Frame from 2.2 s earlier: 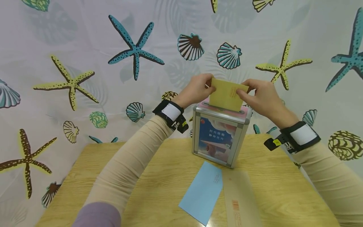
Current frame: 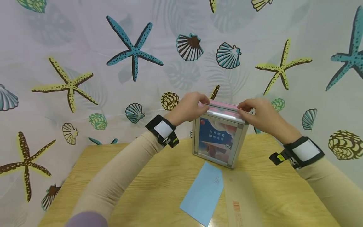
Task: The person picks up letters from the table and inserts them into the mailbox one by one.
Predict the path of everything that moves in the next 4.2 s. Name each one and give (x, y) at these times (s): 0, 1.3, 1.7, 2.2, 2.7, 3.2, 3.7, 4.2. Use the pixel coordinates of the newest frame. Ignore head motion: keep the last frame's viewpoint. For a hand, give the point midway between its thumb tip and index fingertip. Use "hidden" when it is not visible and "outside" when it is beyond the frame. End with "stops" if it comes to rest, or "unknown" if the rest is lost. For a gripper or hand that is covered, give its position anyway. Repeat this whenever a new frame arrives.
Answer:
light blue envelope: (204, 192) (204, 192) (204, 192) (201, 192) (190, 191) (182, 194) stops
left hand: (209, 107) (183, 169) (185, 185) (192, 194) (181, 200) (172, 203) stops
right hand: (236, 111) (230, 169) (222, 184) (204, 188) (192, 188) (197, 179) (199, 175) (202, 172)

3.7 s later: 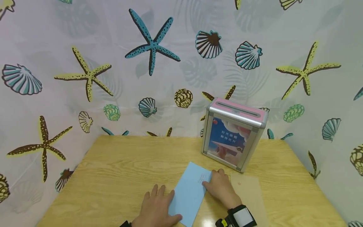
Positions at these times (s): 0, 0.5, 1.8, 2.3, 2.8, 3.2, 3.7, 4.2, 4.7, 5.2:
light blue envelope: (190, 192) (191, 192) (186, 182) (184, 179) (189, 164) (198, 148) (196, 142) (206, 141) (228, 113) (244, 73)
left hand: (179, 200) (179, 201) (179, 198) (175, 186) (177, 167) (182, 163) (184, 163) (191, 165) (205, 138) (216, 102)
right hand: (208, 175) (211, 172) (195, 196) (196, 194) (200, 182) (205, 167) (209, 169) (220, 172) (235, 145) (249, 111)

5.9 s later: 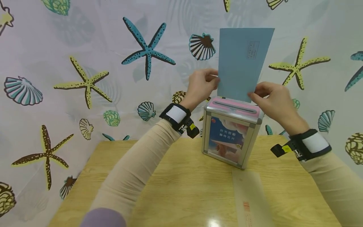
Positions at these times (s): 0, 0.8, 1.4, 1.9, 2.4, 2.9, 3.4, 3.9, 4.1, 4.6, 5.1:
light blue envelope: (242, 66) (238, 84) (239, 90) (238, 95) (237, 99) (235, 102) (234, 105) hidden hidden hidden hidden
left hand: (219, 79) (222, 88) (223, 95) (224, 89) (225, 89) (224, 93) (222, 100) (225, 105) (225, 108) (219, 136) (222, 165)
right hand: (247, 95) (244, 106) (253, 91) (252, 98) (251, 92) (248, 99) (244, 105) (244, 108) (246, 111) (255, 134) (252, 165)

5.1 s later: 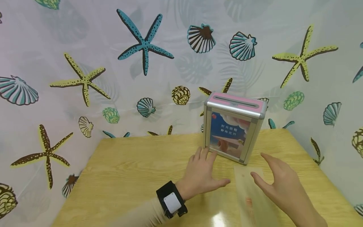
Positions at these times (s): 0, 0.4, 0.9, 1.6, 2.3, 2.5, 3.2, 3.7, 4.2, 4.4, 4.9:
brown kraft envelope: (252, 197) (252, 197) (254, 197) (247, 199) (204, 192) (196, 189) (188, 185) (189, 184) (190, 182) (192, 180) (190, 170)
left hand: (223, 162) (236, 175) (240, 187) (234, 192) (198, 185) (192, 183) (181, 177) (182, 176) (182, 175) (180, 171) (177, 151)
right hand: (254, 162) (258, 182) (260, 200) (252, 206) (210, 198) (203, 195) (195, 177) (196, 171) (197, 174) (199, 173) (203, 176)

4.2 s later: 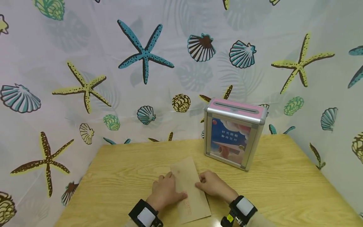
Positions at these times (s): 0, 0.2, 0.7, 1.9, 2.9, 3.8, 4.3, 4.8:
brown kraft envelope: (190, 189) (192, 188) (190, 177) (212, 106) (240, 78) (240, 90) (239, 96) (236, 100)
left hand: (182, 182) (181, 178) (177, 157) (203, 119) (226, 91) (225, 85) (225, 89) (225, 93)
right hand: (198, 182) (199, 180) (203, 183) (225, 130) (257, 70) (253, 90) (252, 89) (247, 99)

